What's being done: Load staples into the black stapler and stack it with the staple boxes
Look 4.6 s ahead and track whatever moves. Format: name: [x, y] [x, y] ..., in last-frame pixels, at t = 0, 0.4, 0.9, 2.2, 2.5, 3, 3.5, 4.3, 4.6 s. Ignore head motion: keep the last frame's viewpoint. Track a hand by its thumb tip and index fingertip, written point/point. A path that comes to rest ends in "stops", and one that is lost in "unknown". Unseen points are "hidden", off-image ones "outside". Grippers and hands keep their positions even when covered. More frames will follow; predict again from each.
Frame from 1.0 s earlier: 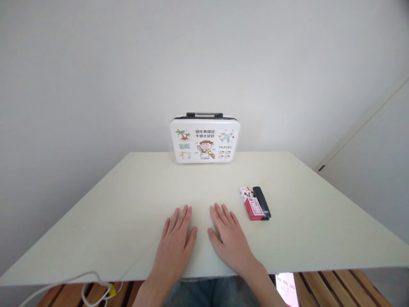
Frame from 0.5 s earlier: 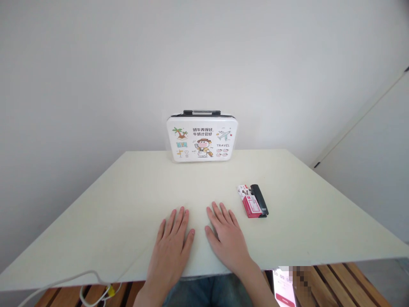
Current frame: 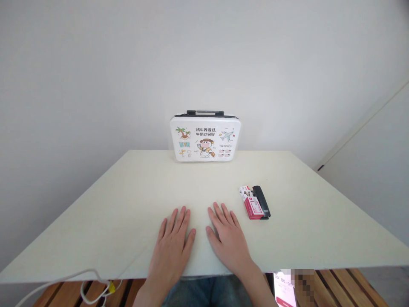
black stapler: [261, 202] [261, 202] [260, 196] [229, 210] [229, 210] [227, 215] [220, 214] [214, 212] [217, 212]
small white box with staple remover picture: [246, 192] [246, 192] [245, 193] [196, 191] stops
pale pink staple box with red logo: hidden hidden hidden [191, 229] [191, 229] [191, 229] [201, 237] stops
red-bordered staple box: [254, 207] [254, 207] [251, 207] [183, 219] [175, 198] [160, 216] stops
left hand: [193, 233]/[192, 212] [193, 233]/[192, 211] [233, 218]/[231, 206] [187, 218]/[185, 210] [178, 201]/[175, 194] [186, 226]/[189, 216] [195, 245]/[201, 227] [187, 248]/[196, 232] [194, 247]/[201, 231]
right hand: [210, 228]/[209, 208] [211, 228]/[208, 208] [253, 204]/[253, 190] [229, 212]/[224, 204] [228, 212]/[224, 204] [228, 220]/[230, 212] [226, 221]/[220, 210] [248, 208]/[246, 208] [212, 233]/[214, 247]

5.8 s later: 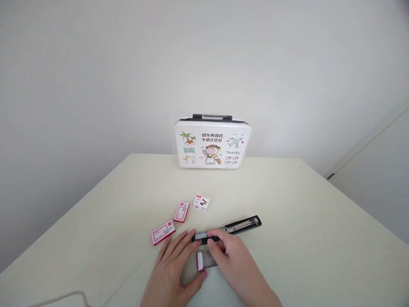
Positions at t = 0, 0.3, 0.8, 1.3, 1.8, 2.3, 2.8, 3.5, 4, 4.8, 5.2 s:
black stapler: [227, 230] [227, 230] [227, 230] [227, 230] [227, 230] [217, 229] [211, 230] [232, 235] [234, 237] [213, 218] [195, 225]
small white box with staple remover picture: [201, 203] [201, 203] [201, 203] [201, 203] [201, 203] [201, 203] [201, 203] [201, 203] [201, 203] [197, 209] [187, 212]
pale pink staple box with red logo: [206, 259] [204, 259] [203, 260] [220, 258] [219, 258] [219, 258] [219, 258] [176, 245] [188, 230] [195, 227] [186, 236]
left hand: [195, 269]/[202, 243] [194, 267]/[201, 241] [196, 265]/[201, 250] [200, 259]/[195, 263] [206, 257]/[205, 239] [213, 262]/[207, 236] [219, 269]/[222, 249] [179, 241]/[176, 223] [191, 227]/[187, 211] [198, 221]/[190, 204] [183, 226]/[186, 206]
right hand: [211, 239]/[207, 237] [201, 235]/[199, 237] [210, 263]/[208, 271] [238, 264]/[231, 251] [239, 261]/[242, 250] [228, 225]/[229, 219] [215, 235]/[212, 234] [229, 231]/[236, 232] [228, 232]/[235, 233] [208, 213]/[212, 212] [195, 219]/[195, 218]

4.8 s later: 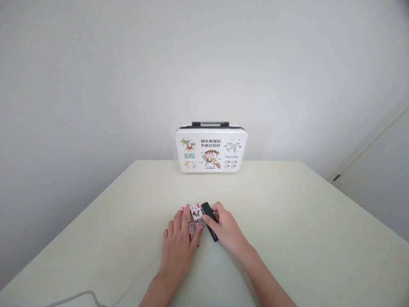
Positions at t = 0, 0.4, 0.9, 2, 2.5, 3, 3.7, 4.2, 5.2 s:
black stapler: [211, 221] [194, 228] [148, 227] stops
small white box with staple remover picture: [196, 212] [187, 216] [142, 217] stops
pale pink staple box with red logo: [194, 230] [186, 239] hidden [136, 240] stops
red-bordered staple box: [184, 211] [177, 213] [134, 214] [132, 219] stops
left hand: [197, 225]/[190, 208] [183, 229]/[186, 210] [138, 230]/[142, 212] [211, 244]/[208, 220] unknown
right hand: [207, 217]/[211, 216] [194, 223]/[194, 222] [147, 224]/[149, 218] [230, 243]/[231, 222] stops

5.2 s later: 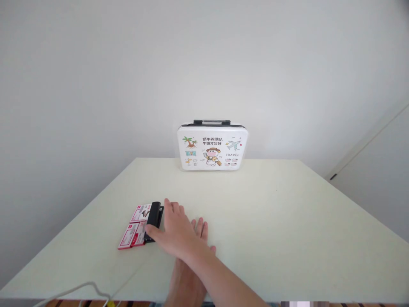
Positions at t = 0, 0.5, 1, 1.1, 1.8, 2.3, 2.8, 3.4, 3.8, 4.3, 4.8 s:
black stapler: [153, 221] [207, 211] [220, 209] [223, 209] [223, 209] [223, 209] [223, 209] [223, 209] [223, 209] [228, 221] [227, 221]
pale pink staple box with red logo: [139, 235] [139, 235] [139, 235] [139, 235] [207, 242] [225, 234] [212, 237] [226, 234] [224, 237] [220, 241] [220, 241]
left hand: [205, 247]/[209, 224] [201, 235]/[202, 229] [205, 234]/[205, 214] [204, 233]/[203, 214] [199, 250]/[203, 232] [210, 242]/[212, 228] [208, 244]/[211, 224] [205, 235]/[205, 225] [205, 230]/[208, 228] [208, 232]/[210, 223] [208, 233]/[211, 224]
right hand: [148, 227]/[167, 200] [212, 215]/[203, 206] [238, 194]/[231, 190] [248, 198]/[240, 194] [219, 235]/[216, 242] [233, 229]/[235, 238] [222, 232]/[218, 237] [243, 236]/[236, 223] [230, 245]/[224, 234] [216, 222]/[212, 225] [218, 225]/[217, 223]

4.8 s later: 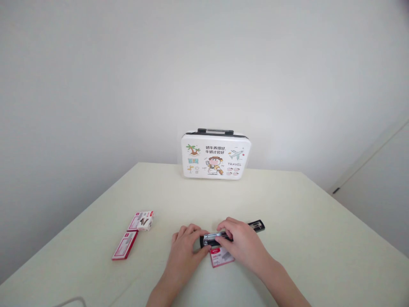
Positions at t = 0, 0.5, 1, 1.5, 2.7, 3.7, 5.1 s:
black stapler: [229, 235] [230, 233] [220, 237] [224, 228] [217, 239] [219, 242] [219, 243]
small white box with staple remover picture: [146, 221] [146, 221] [146, 221] [146, 221] [146, 221] [146, 221] [186, 225]
red-bordered staple box: [125, 245] [125, 245] [125, 245] [125, 245] [169, 264] [209, 249] hidden
red-bordered staple box: [134, 222] [134, 222] [134, 222] [134, 222] [134, 222] [136, 227] [209, 248]
left hand: [208, 246]/[211, 237] [208, 246]/[211, 236] [209, 246]/[212, 236] [212, 275]/[242, 268] [170, 275]/[169, 245] [136, 235]/[140, 217] [186, 219]/[183, 227]
right hand: [219, 238]/[218, 236] [223, 251]/[215, 239] [233, 234]/[231, 227] [226, 230]/[227, 223] [217, 236]/[214, 230] [218, 239]/[215, 233] [216, 269]/[218, 232]

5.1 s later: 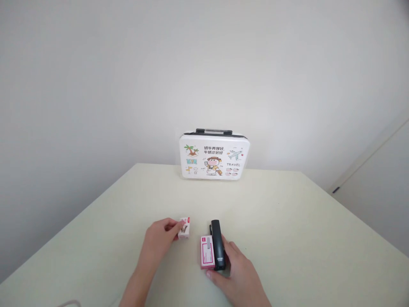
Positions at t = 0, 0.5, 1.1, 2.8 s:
small white box with staple remover picture: [184, 227] [198, 229] [201, 227] [206, 224]
left hand: [183, 220]/[181, 229] [192, 227]/[196, 227] [194, 225]/[198, 226] [209, 218]/[203, 221]
right hand: [214, 272]/[216, 233] [215, 270]/[213, 240] [217, 272]/[212, 243] [215, 271]/[212, 239]

